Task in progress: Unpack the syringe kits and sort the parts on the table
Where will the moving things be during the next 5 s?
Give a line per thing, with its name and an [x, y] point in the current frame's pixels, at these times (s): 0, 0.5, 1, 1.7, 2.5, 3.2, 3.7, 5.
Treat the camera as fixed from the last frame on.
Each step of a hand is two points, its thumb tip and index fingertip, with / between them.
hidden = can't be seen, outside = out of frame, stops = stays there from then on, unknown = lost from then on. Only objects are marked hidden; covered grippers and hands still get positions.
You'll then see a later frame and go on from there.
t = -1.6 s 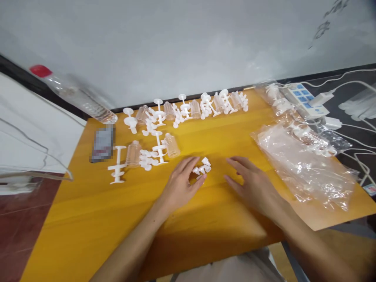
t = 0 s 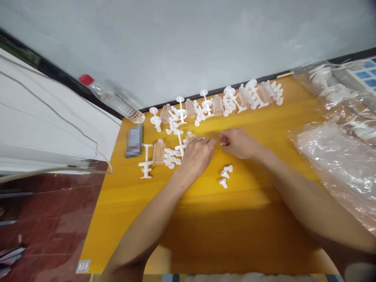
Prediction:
white plastic nozzle: [223, 143] [205, 144] stops
white plastic nozzle: [229, 168] [228, 168] [219, 149] [212, 152] stops
white plastic nozzle: [223, 183] [226, 188] [216, 171] [206, 152] stops
white plastic nozzle: [225, 174] [225, 174] [225, 174] [224, 175] [210, 143] [210, 138] [209, 146] [209, 146]
clear plastic kit bag: [355, 128] [355, 128] [355, 128] [355, 128] [355, 128] [355, 128] [355, 128] outside
left hand: [211, 149]/[216, 147] [226, 194]/[229, 189] [213, 165]/[212, 163] [210, 183]/[213, 176] [212, 179]/[212, 172] [212, 181]/[214, 173] [213, 182]/[215, 175] [331, 203]/[347, 169]
right hand: [225, 145]/[220, 145] [234, 170]/[226, 170] [220, 153]/[215, 150] [226, 178]/[225, 176] [215, 142]/[215, 145] [210, 137]/[213, 140] [213, 143]/[212, 145] [366, 148]/outside

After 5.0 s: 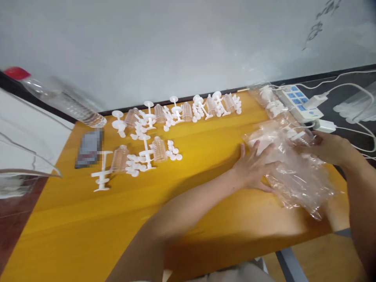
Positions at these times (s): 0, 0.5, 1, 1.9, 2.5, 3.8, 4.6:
clear plastic kit bag: [300, 141] hidden hidden [205, 177] [201, 180] [226, 164] [231, 180]
white syringe plunger with cap: hidden hidden hidden [206, 182] [205, 184] [84, 187] [120, 182]
clear syringe barrel: hidden hidden hidden [223, 179] [222, 177] [169, 181] [163, 183]
white plastic nozzle: hidden hidden hidden hidden hidden [193, 180] [179, 185]
left hand: [273, 193]/[281, 164] [275, 180]/[290, 158] [243, 172]/[246, 155] [175, 184]/[171, 178] [186, 191]/[191, 183] outside [70, 169]/[72, 175]

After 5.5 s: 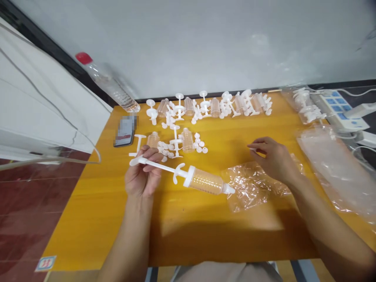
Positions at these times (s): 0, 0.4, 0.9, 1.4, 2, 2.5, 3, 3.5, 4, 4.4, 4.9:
white syringe plunger with cap: [170, 170] [172, 171] [171, 168] [188, 176] [192, 172] [191, 170] [189, 168] [169, 161] [182, 166] [190, 173] [187, 150]
clear syringe barrel: [208, 183] [210, 185] [208, 181] [216, 174] [216, 167] [214, 165] [213, 164] [194, 153] [208, 158] [214, 166] [258, 142]
white plastic nozzle: [253, 149] [232, 140] [220, 125] stops
white plastic nozzle: [230, 190] [231, 193] [226, 187] [230, 176] [234, 164] [234, 160] [232, 160] [227, 137] [221, 136] stops
left hand: [143, 151]/[139, 151] [147, 155]/[144, 151] [145, 151]/[143, 150] [171, 167]/[189, 157] [205, 182]/[198, 164] [204, 178]/[199, 163] [200, 172]/[199, 163] [175, 157]/[179, 155] [195, 169]/[191, 158] [205, 179]/[201, 166] [194, 154]/[187, 141]
right hand: [252, 150]/[247, 149] [232, 139]/[229, 139] [219, 128]/[219, 125] [220, 170]/[226, 183] [233, 150]/[252, 168] [237, 151]/[251, 171] [233, 156]/[242, 172] [228, 140]/[227, 141] [218, 144]/[223, 154] [223, 160]/[225, 172] [261, 142]/[263, 144]

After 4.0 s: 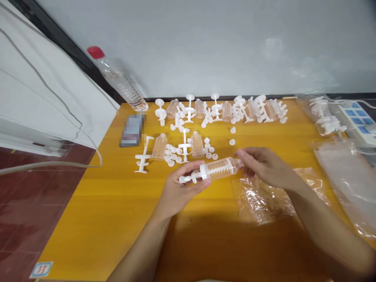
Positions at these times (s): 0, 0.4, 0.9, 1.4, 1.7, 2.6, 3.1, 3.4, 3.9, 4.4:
white syringe plunger with cap: [196, 175] [204, 185] [203, 159] [228, 136] [227, 136] [246, 152] stops
clear syringe barrel: [222, 168] [229, 178] [279, 155] [272, 157] [269, 156] [226, 126] [238, 139] [232, 140] [235, 143] [236, 147]
white plastic nozzle: [232, 142] [232, 142] [232, 142] [232, 142] [232, 142] [232, 142] [236, 139] [238, 137] [242, 134] [245, 137]
left hand: [209, 180]/[203, 166] [219, 193]/[215, 176] [209, 164]/[201, 148] [231, 145]/[225, 136] [232, 151]/[229, 140] [233, 128]/[224, 109] [244, 138]/[238, 124] [241, 140]/[232, 127] [238, 136]/[231, 122] [238, 155]/[240, 141]
right hand: [235, 154]/[237, 163] [242, 173]/[241, 186] [285, 156]/[285, 157] [273, 152]/[266, 155] [267, 153]/[263, 155] [236, 148]/[234, 129] [240, 140]/[240, 140] [237, 140]/[239, 142] [241, 138]/[238, 138] [248, 138]/[246, 139]

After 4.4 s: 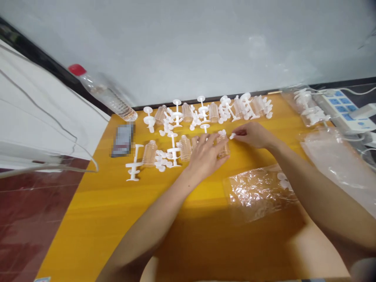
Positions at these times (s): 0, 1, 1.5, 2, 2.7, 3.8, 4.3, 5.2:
clear plastic kit bag: [261, 193] [261, 193] [259, 196] [243, 188] [246, 192] [272, 187] [365, 188] [365, 188]
left hand: [224, 154]/[226, 141] [220, 185]/[221, 177] [234, 200]/[229, 192] [207, 190]/[203, 183] [221, 199]/[226, 186] [235, 199]/[234, 181] [252, 237]/[248, 202] [227, 199]/[228, 194]
right hand: [235, 136]/[233, 138] [265, 143]/[262, 133] [291, 183]/[295, 174] [284, 179]/[283, 178] [291, 175]/[290, 174] [326, 172]/[330, 166] unknown

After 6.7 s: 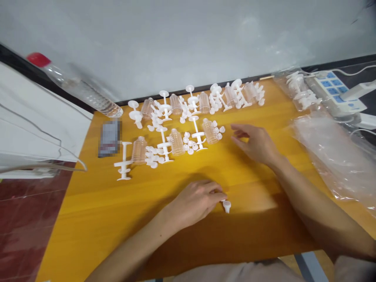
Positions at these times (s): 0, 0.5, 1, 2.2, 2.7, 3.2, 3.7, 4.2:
white plastic nozzle: [224, 199] [223, 117] [221, 123] stops
white plastic nozzle: [227, 206] [230, 165] [233, 137] [225, 135] stops
bagged syringe kit: [300, 89] [300, 89] [300, 89] hidden [292, 82] [228, 188] [220, 183] [226, 187]
left hand: [216, 201]/[226, 202] [221, 115]/[221, 115] [222, 118]/[224, 111] [231, 201]/[234, 192] [219, 188]/[221, 167] [206, 189]/[204, 182] [197, 183]/[188, 172] [213, 191]/[209, 179]
right hand: [232, 140]/[228, 131] [227, 202]/[229, 211] [233, 138]/[232, 132] unknown

